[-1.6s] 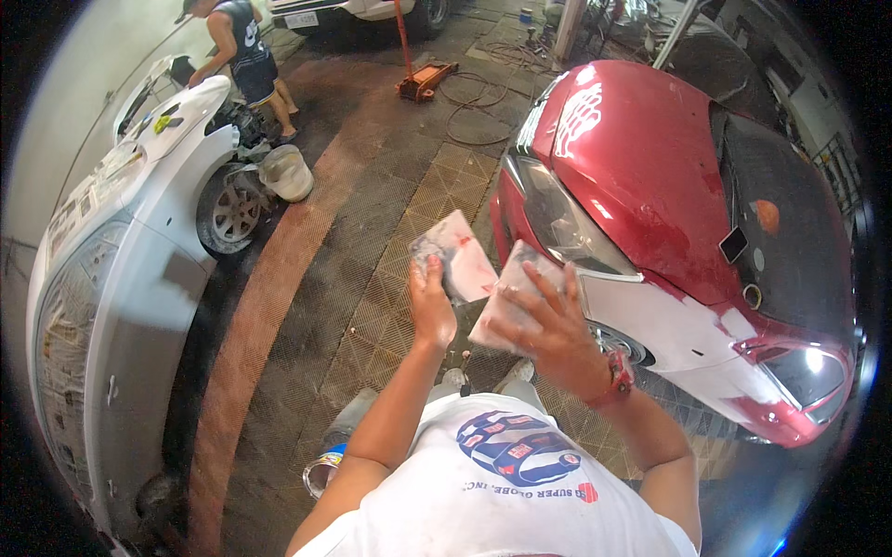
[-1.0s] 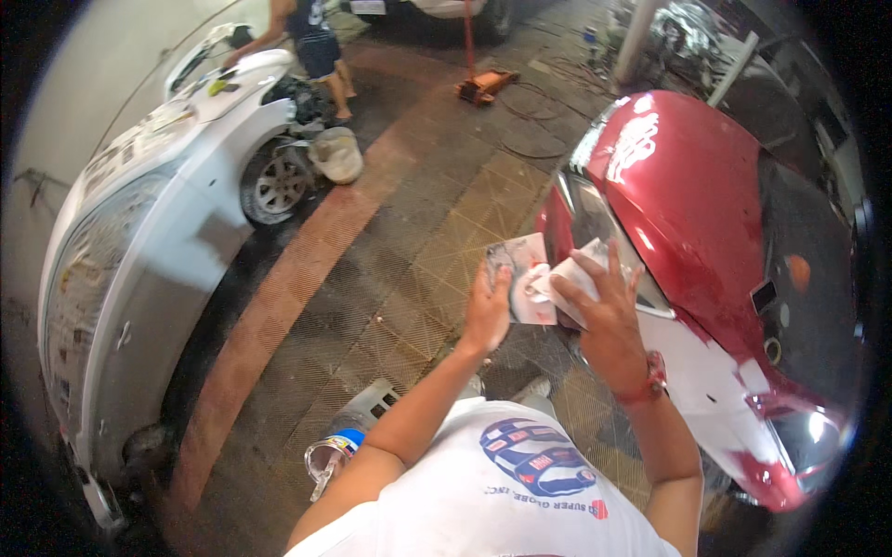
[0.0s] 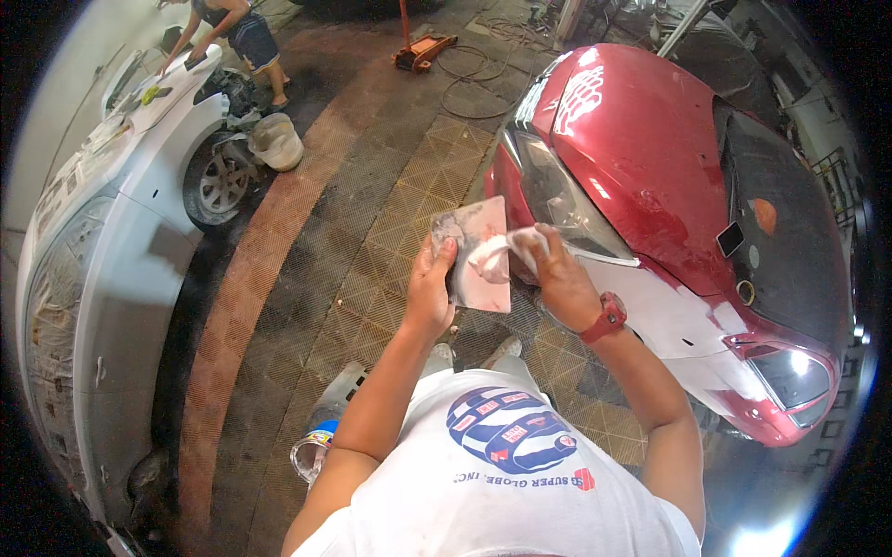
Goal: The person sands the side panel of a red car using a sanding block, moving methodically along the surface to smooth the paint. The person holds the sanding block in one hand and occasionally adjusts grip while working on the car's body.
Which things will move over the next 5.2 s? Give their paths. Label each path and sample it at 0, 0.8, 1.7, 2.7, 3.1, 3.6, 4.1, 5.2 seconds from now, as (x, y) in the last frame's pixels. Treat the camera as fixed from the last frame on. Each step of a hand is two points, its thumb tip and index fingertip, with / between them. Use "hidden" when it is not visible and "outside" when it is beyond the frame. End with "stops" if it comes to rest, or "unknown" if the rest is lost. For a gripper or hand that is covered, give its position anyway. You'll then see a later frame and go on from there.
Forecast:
metal plate with pink body filler: (474, 253) (472, 265) (485, 263) (440, 226) (459, 229) (485, 237) (477, 248) (450, 245)
flat metal putty spreader: (521, 248) (542, 288) (541, 248) (479, 273) (521, 261) (530, 251) (550, 254) (521, 292)
left hand: (447, 237)/(454, 221) (455, 254)/(473, 244) (459, 243)/(467, 229) (426, 227)/(429, 210) (438, 227)/(442, 212) (464, 234)/(454, 217) (449, 234)/(453, 219) (427, 242)/(432, 230)
right hand: (542, 268)/(525, 230) (553, 283)/(552, 242) (542, 279)/(535, 235) (502, 320)/(473, 294) (526, 282)/(517, 240) (525, 285)/(498, 260) (540, 282)/(518, 252) (525, 332)/(497, 314)

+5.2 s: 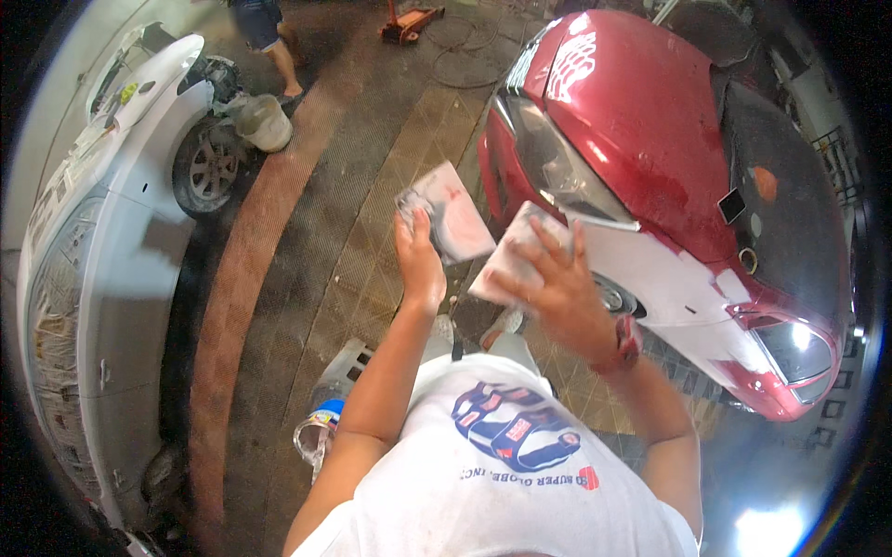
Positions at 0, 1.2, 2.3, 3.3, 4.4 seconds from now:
metal plate with pink body filler: (446, 213) (538, 337) (606, 348) (601, 456) (613, 450)
flat metal putty spreader: (520, 258) (606, 382) (653, 354) (657, 435) (666, 429)
left hand: (421, 211)/(426, 199) (529, 332)/(530, 316) (605, 337)/(603, 331) (601, 468)/(582, 462) (609, 465)/(598, 454)
right hand: (526, 300)/(496, 280) (583, 416)/(574, 398) (657, 355)/(653, 348) (660, 447)/(650, 456) (671, 440)/(661, 453)

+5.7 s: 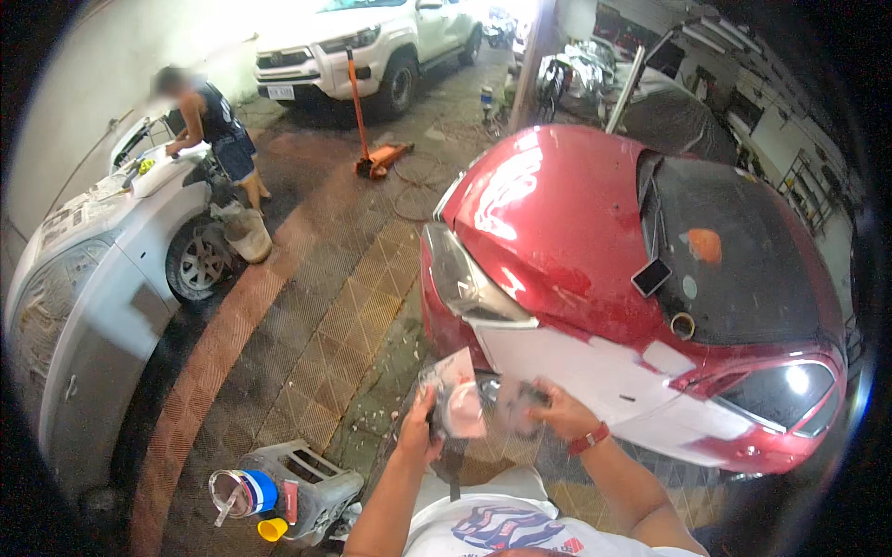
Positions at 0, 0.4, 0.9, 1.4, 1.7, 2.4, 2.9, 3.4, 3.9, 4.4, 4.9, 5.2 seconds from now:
metal plate with pink body filler: (454, 395) (441, 398) (512, 480) (535, 505) (527, 503) (518, 504) outside (525, 514) (526, 524) (522, 513) (488, 505) (521, 524)
flat metal putty spreader: (520, 405) (490, 437) (578, 477) (582, 531) (551, 535) (557, 543) (574, 552) (555, 552) (588, 524) (570, 536) outside (568, 529)
left hand: (435, 386)/(451, 379) (418, 397)/(415, 383) (497, 468)/(499, 451) (526, 498)/(532, 484) (516, 505)/(518, 488) (508, 503)/(510, 483) (529, 535)/(541, 522) (512, 510)/(512, 490) (517, 514)/(521, 496) (506, 508)/(512, 491) (473, 501)/(479, 484) (511, 517)/(517, 499)
right hand: (526, 407)/(520, 376) (494, 461)/(466, 446) (578, 498)/(568, 477) (576, 543)/(574, 524) (538, 553)/(528, 539) (560, 552)/(571, 526) (592, 546)/(589, 527) outside/(531, 554) (585, 537)/(574, 520) (570, 549)/(563, 527) outside (561, 544)/(561, 526)

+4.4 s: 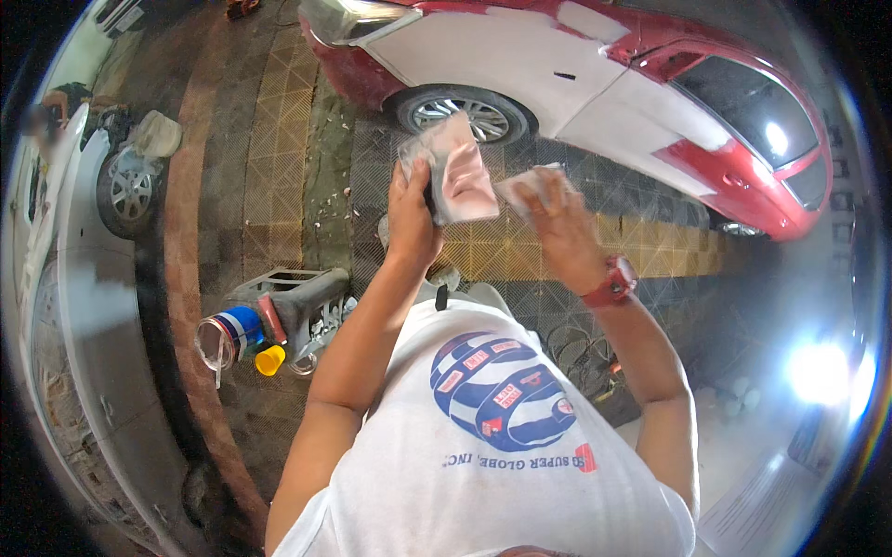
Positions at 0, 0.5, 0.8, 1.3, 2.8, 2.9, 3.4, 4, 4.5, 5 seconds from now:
metal plate with pink body filler: (452, 170) (404, 171) (456, 184) (435, 148) (252, 110) (262, 97) (266, 143) (249, 172) (225, 189) (226, 184)
flat metal putty spreader: (532, 192) (494, 219) (524, 179) (522, 195) (287, 91) (261, 104) (410, 67) (417, 18) (410, 23) (416, 18)
left hand: (422, 160)/(429, 146) (377, 163)/(383, 148) (433, 169)/(438, 153) (410, 150)/(407, 142) (230, 111)/(242, 109) (241, 102)/(251, 99) (241, 146)/(253, 142) (222, 179)/(234, 176) (201, 198)/(211, 191) (201, 190)/(213, 185)
right hand: (543, 218)/(515, 176) (500, 258)/(461, 241) (528, 211)/(508, 170) (540, 215)/(519, 174) (301, 120)/(262, 118) (282, 118)/(245, 104) (418, 66)/(423, 59) (424, 21)/(424, 14) (422, 25)/(418, 19) (422, 22)/(416, 18)

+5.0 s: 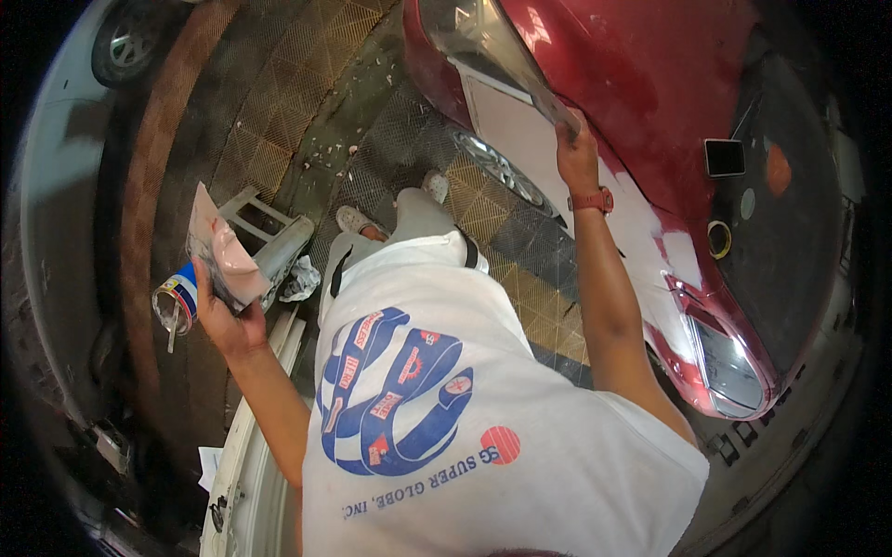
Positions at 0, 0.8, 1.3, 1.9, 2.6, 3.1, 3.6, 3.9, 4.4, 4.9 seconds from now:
metal plate with pink body filler: (224, 252) (237, 265) (242, 285) (243, 279) (252, 267) (368, 231) (388, 201) (299, 258) (323, 380) (341, 396)
flat metal putty spreader: (555, 111) (488, 85) (480, 80) (477, 89) (486, 114) (470, 213) (471, 142) (387, 318) (393, 397) (409, 430)
left hand: (193, 263)/(207, 239) (207, 279)/(218, 255) (214, 294)/(227, 271) (214, 287)/(226, 266) (223, 273)/(236, 254) (338, 213)/(356, 196) (347, 193)/(350, 169) (278, 284)/(293, 255) (305, 405)/(293, 371) (322, 417)/(315, 393)
right hand: (557, 124)/(555, 110) (500, 107)/(502, 92) (492, 98)/(493, 83) (489, 108)/(485, 91) (496, 140)/(491, 129) (477, 188)/(468, 172) (461, 190)/(416, 172) (415, 345)/(369, 369) (422, 393)/(379, 408) (433, 429)/(398, 445)

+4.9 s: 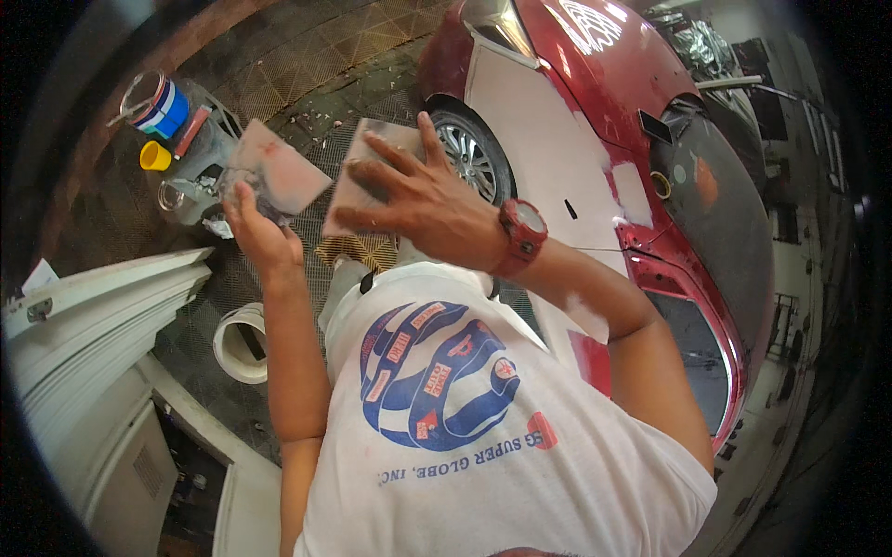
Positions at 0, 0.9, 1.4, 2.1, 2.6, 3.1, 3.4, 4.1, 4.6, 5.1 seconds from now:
metal plate with pink body filler: (275, 175) (395, 274) (451, 306) stops
flat metal putty spreader: (374, 175) (514, 128) (528, 159) (532, 164) (528, 162) (541, 159) (518, 145) (510, 125) (528, 120) (507, 117)
left hand: (236, 181)/(243, 168) (381, 288)/(374, 280) (436, 314)/(440, 313) stops
right hand: (400, 204)/(334, 217) (527, 137)/(493, 132) (529, 163)/(518, 169) (535, 176)/(528, 176) (532, 179)/(527, 172) (545, 173)/(543, 172) (524, 148)/(519, 155) (518, 128)/(508, 137) (537, 119)/(529, 134) (516, 118)/(508, 128)

